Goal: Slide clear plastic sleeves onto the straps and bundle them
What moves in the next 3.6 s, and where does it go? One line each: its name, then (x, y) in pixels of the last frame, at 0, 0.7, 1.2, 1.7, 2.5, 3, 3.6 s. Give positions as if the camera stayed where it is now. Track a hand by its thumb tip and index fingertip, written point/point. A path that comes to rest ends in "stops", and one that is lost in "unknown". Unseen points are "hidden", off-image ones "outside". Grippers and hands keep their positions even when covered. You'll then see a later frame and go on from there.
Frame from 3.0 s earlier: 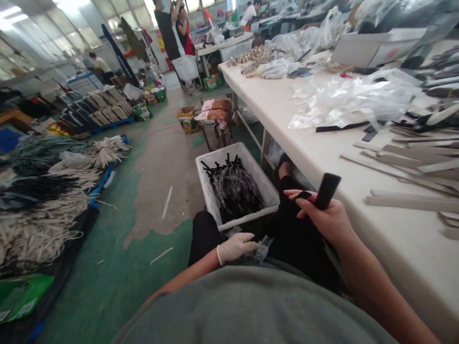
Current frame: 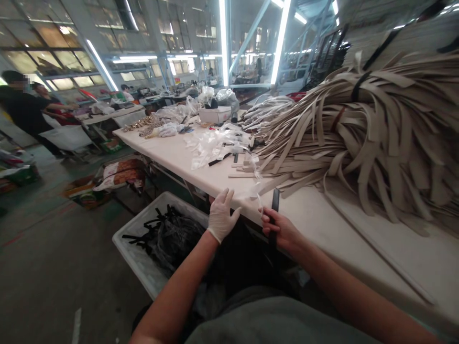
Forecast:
black strap: (273, 229) (248, 220) (235, 200) (217, 172) (199, 228) (201, 253) (200, 273)
clear plastic sleeve: (257, 186) (192, 225) (169, 241) (135, 264) (193, 248) (194, 261) (182, 266)
left hand: (238, 209)/(233, 192) (115, 271)/(118, 272) unknown
right hand: (261, 207)/(261, 210) (234, 222)/(234, 231) unknown

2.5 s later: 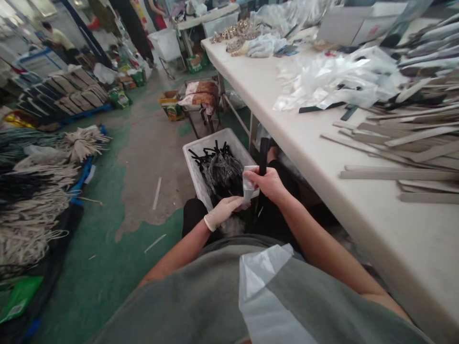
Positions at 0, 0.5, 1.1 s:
black strap: (263, 172) (253, 193) (246, 206)
clear plastic sleeve: (249, 185) (244, 195) (233, 193)
left hand: (246, 197)/(250, 200) (248, 206)/(248, 204) (238, 193)/(238, 198)
right hand: (243, 174)/(245, 177) (238, 178)/(240, 182) (246, 175)/(243, 187)

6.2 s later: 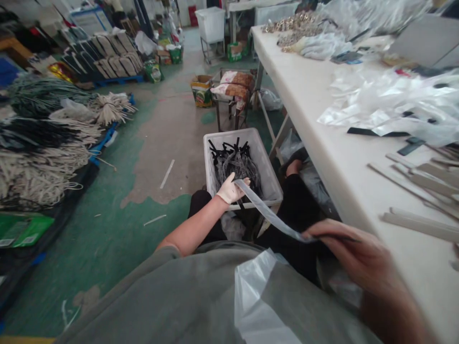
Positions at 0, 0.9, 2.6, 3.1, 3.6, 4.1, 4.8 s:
black strap: (268, 215) (257, 237) hidden hidden hidden hidden hidden
clear plastic sleeve: (264, 210) (253, 237) hidden hidden hidden hidden hidden
clear plastic sleeve: hidden hidden hidden outside outside (405, 207) (251, 128)
left hand: (234, 173)/(247, 176) (270, 195)/(272, 196) unknown
right hand: (320, 235)/(308, 234) (264, 178)/(255, 177) (418, 139)/(432, 131) (442, 135)/(435, 141) outside (411, 218)/(383, 218) outside/(451, 207)

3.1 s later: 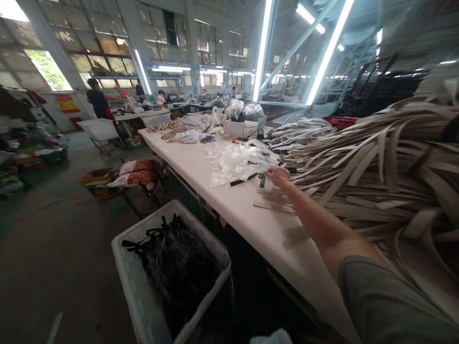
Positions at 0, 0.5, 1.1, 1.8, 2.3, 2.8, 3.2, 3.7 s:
clear plastic sleeve: (267, 167) (296, 208) (280, 245) (144, 233) outside outside outside outside
clear plastic sleeve: hidden (306, 231) (304, 218) (290, 196) (280, 208) stops
right hand: (265, 172)/(265, 175) (295, 179)/(284, 183) (285, 260)/(278, 264) (302, 211)/(296, 212) (196, 283)/(198, 279) outside outside (152, 341)/(172, 320)

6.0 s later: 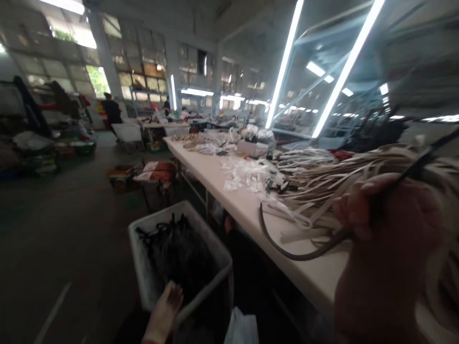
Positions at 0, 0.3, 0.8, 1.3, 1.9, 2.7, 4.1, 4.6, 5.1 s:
black strap: (319, 251) (202, 296) (200, 289) (197, 288) (199, 289) (194, 279) (210, 284) (197, 293) (189, 299)
clear plastic sleeve: hidden (182, 292) (189, 294) (187, 292) (190, 295) (171, 288) (186, 294) (188, 281) (187, 309)
left hand: (178, 282)/(174, 280) (176, 275)/(180, 279) (189, 280)/(191, 285) (187, 283)/(190, 286) (195, 287)/(197, 292) (186, 280)/(187, 284) (181, 281)/(184, 283) (196, 285)/(201, 282) (182, 279)/(200, 283)
right hand: (383, 181)/(356, 187) (213, 283)/(224, 299) (207, 290)/(214, 302) (204, 291)/(211, 297) (202, 291)/(209, 300) (202, 275)/(196, 262) (232, 290)/(217, 294) (210, 288)/(199, 291) (216, 303)/(203, 303)

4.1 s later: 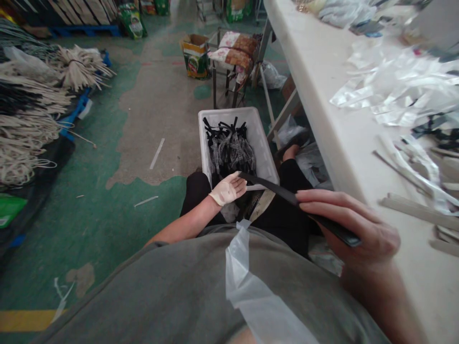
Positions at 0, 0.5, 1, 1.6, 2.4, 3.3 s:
black strap: (280, 192) (258, 191) (260, 193) (253, 198) (266, 224) (249, 213)
clear plastic sleeve: (239, 183) (244, 177) (250, 196) (247, 198) (268, 222) (244, 215)
left hand: (237, 174)/(240, 176) (249, 183)/(254, 184) (239, 173)/(254, 183) (249, 178)/(259, 187) (256, 180)/(262, 182) (248, 170)/(247, 180)
right hand: (313, 213)/(299, 207) (274, 194)/(265, 191) (278, 208)/(270, 202) (262, 195)/(250, 192) (292, 156)/(279, 160) (305, 164)/(293, 163)

